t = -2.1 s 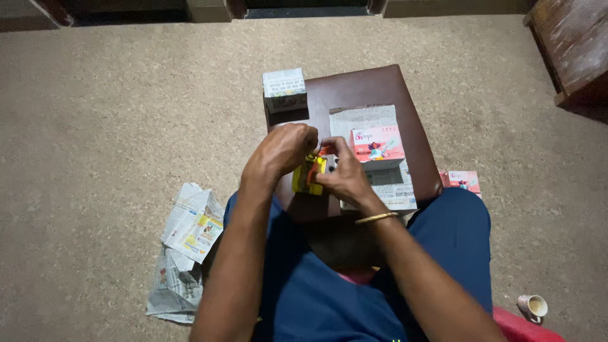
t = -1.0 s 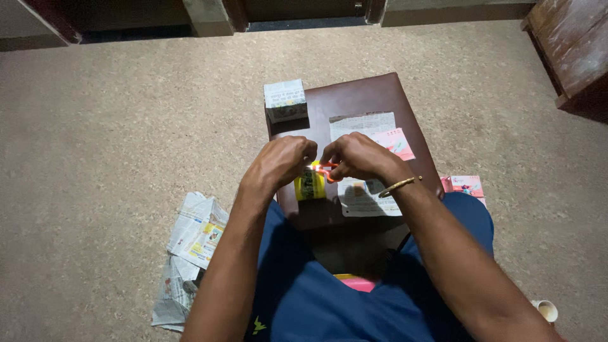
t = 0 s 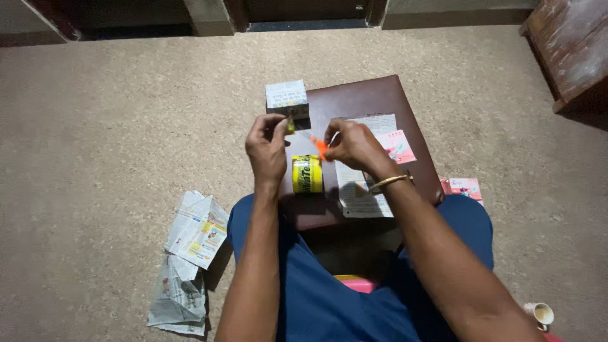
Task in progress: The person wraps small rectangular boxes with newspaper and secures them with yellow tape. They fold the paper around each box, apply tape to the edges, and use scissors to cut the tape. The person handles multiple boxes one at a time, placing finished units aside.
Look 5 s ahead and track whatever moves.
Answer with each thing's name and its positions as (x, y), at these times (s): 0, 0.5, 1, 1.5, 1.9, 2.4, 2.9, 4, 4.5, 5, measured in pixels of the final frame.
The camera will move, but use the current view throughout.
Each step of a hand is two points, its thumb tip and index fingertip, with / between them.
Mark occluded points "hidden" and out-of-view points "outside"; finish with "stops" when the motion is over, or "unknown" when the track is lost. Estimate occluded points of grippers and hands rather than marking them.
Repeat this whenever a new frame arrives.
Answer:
yellow tape roll: (307, 174) (307, 174) (307, 174) (307, 174) (307, 174) (313, 164) (294, 143) (302, 144) stops
small pink box: (394, 149) (394, 149) (394, 149) (394, 149) (394, 149) (394, 149) (394, 149) (425, 127) (426, 129) (430, 138)
newspaper wrapping sheet: (363, 176) (363, 176) (363, 176) (363, 176) (363, 176) (363, 176) (363, 176) (366, 171) (377, 176) (379, 176)
piece of yellow tape: (289, 124) (280, 151) (365, 142) (398, 139) (406, 137) (454, 122) (457, 125) (436, 131) stops
left hand: (284, 121)/(285, 120) (271, 148)/(269, 148) (357, 138)/(358, 136) (389, 140)/(390, 139) (406, 159)/(402, 131) (320, 188)/(312, 141) (314, 154)/(264, 134) (359, 118)/(357, 103) (369, 130)/(371, 125) (376, 142)/(376, 138)
right hand: (325, 157)/(327, 142) (329, 142)/(332, 144) (385, 138)/(379, 133) (396, 149)/(391, 139) (402, 147)/(399, 142) (437, 143)/(452, 125) (427, 147)/(454, 129) (387, 152)/(435, 133) stops

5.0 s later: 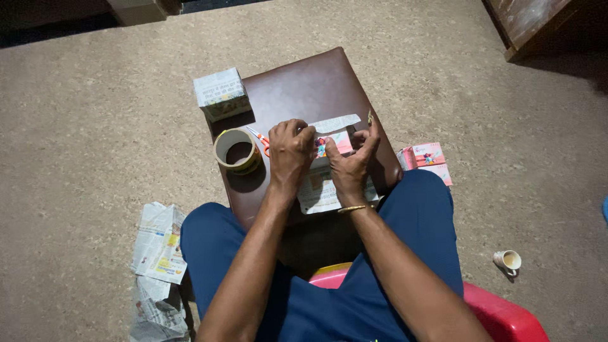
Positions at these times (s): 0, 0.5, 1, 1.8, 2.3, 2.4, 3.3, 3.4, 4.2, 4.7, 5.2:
small pink box: (332, 145) (319, 149) (300, 155) (295, 159) (296, 159) (298, 158) (302, 158) (304, 157) (309, 152) (316, 146) (318, 148)
piece of yellow tape: (370, 119) (359, 116) (322, 141) hidden hidden hidden (324, 147) (325, 145) (325, 140) stops
left hand: (312, 136)/(311, 132) (317, 168)/(314, 133) (319, 167)/(315, 132) (319, 167)/(315, 133) (320, 168)/(316, 134) (320, 168)/(316, 135) (321, 168)/(317, 140) (320, 168)/(316, 141) (318, 169)/(308, 141) (305, 167)/(295, 158) (304, 161)/(289, 153)
right hand: (324, 142)/(370, 117) (337, 135)/(361, 119) (328, 135)/(327, 141) (320, 130)/(330, 140) (318, 134)/(334, 138) (319, 134)/(335, 137) (322, 135)/(344, 145) (324, 134)/(349, 147) (332, 149)/(347, 147) (343, 159)/(354, 129) (331, 166)/(346, 117)

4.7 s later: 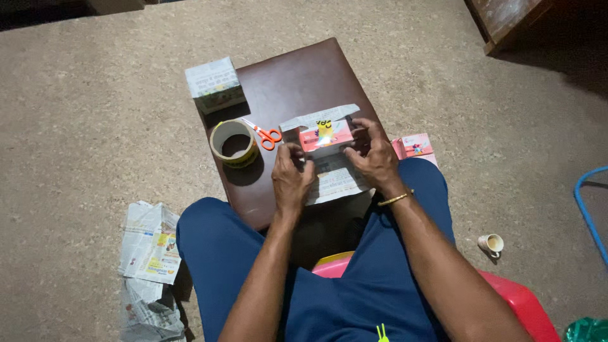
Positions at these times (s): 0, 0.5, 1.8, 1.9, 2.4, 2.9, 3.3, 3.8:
small pink box: (326, 138) (327, 139) (320, 141) (319, 140) (332, 137) (334, 135) (338, 134) (340, 135)
left hand: (308, 160)/(297, 151) (307, 154)/(291, 146) (282, 124)/(281, 124) (270, 118)/(272, 122) (318, 135)/(320, 125) (322, 133)/(322, 123) (319, 138)/(326, 117) (326, 135)/(332, 115)
right hand: (345, 151)/(356, 121) (334, 158)/(350, 109) (336, 165)/(327, 118) (337, 165)/(327, 117) (337, 163)/(329, 116) (351, 117)/(339, 93) (343, 109)/(338, 105) (335, 108)/(333, 109)

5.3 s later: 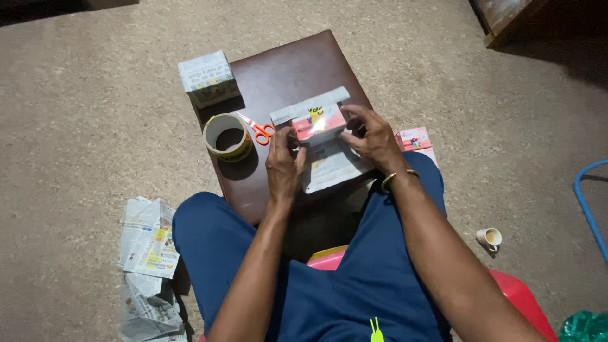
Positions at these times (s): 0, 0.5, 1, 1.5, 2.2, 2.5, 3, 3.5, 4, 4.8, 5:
small pink box: (318, 124) (316, 111) stops
newspaper wrapping sheet: (322, 143) (317, 133) (320, 131) (321, 128) (316, 117) (315, 114) (314, 110) stops
piece of yellow tape: (315, 115) (316, 103) stops
left hand: (303, 148)/(294, 131) (296, 136)/(291, 132) (292, 166)/(301, 152) (287, 154)/(294, 140) (292, 133)/(289, 123) (295, 122)/(293, 119) (289, 115)/(284, 121) (282, 111)/(280, 120) (330, 131)/(326, 111) (329, 127)/(304, 96) (327, 112)/(314, 80)
right hand: (342, 137)/(344, 109) (340, 128)/(347, 114) (365, 137)/(348, 125) (364, 145)/(349, 115) (343, 125)/(335, 104) (336, 111)/(336, 103) (334, 106)/(340, 103) (334, 106)/(340, 105) (334, 105)/(340, 104) (333, 105)/(339, 106) (332, 107)/(339, 109)

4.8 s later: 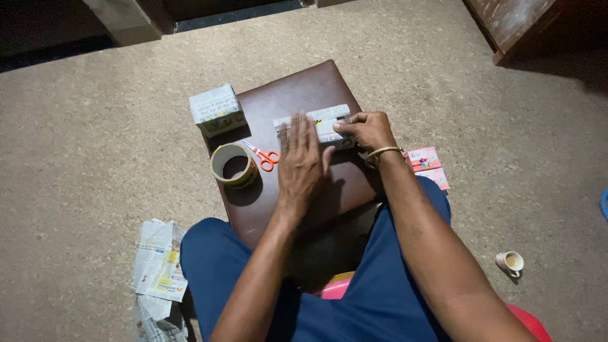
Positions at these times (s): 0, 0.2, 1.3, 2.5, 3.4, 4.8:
left hand: (331, 148)/(306, 118) (330, 132)/(317, 102) (325, 146)/(329, 135) (322, 143)/(328, 132) (323, 142)/(328, 132) (295, 148)/(299, 145)
right hand: (335, 126)/(341, 127) (334, 128)/(342, 130) (338, 124)/(342, 128) (347, 143)/(355, 114) (342, 145)/(342, 130) (337, 146)/(331, 141)

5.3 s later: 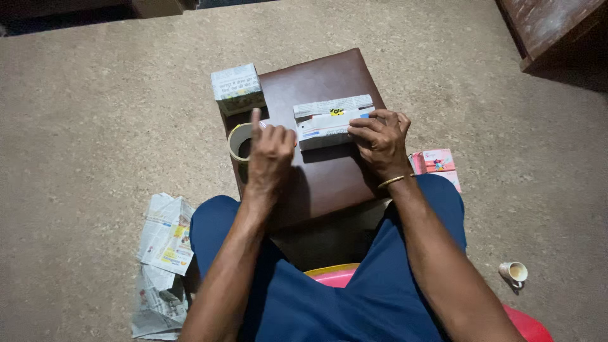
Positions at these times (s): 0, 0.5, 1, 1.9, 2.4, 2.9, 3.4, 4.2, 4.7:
yellow tape roll: (241, 143) (241, 143) (249, 144) (322, 158) (319, 166) (318, 174) (318, 169) (317, 166) (317, 172)
newspaper wrapping sheet: (334, 122) (329, 120) (326, 121) (326, 134) stops
left hand: (288, 132)/(285, 137) (315, 166)/(313, 153) (270, 160)/(250, 148) (326, 186)/(313, 171) (326, 193)/(303, 179) (301, 167)/(307, 165) (314, 176)/(301, 154) (325, 189)/(302, 152) (293, 164)/(302, 169)
right hand: (352, 137)/(350, 130) (349, 137)/(348, 127) (334, 137)/(332, 129) (336, 166)/(329, 161) (336, 188)/(330, 179) (333, 189)/(328, 179) (333, 179)/(329, 171) (337, 188)/(331, 175) (334, 185)/(330, 178)

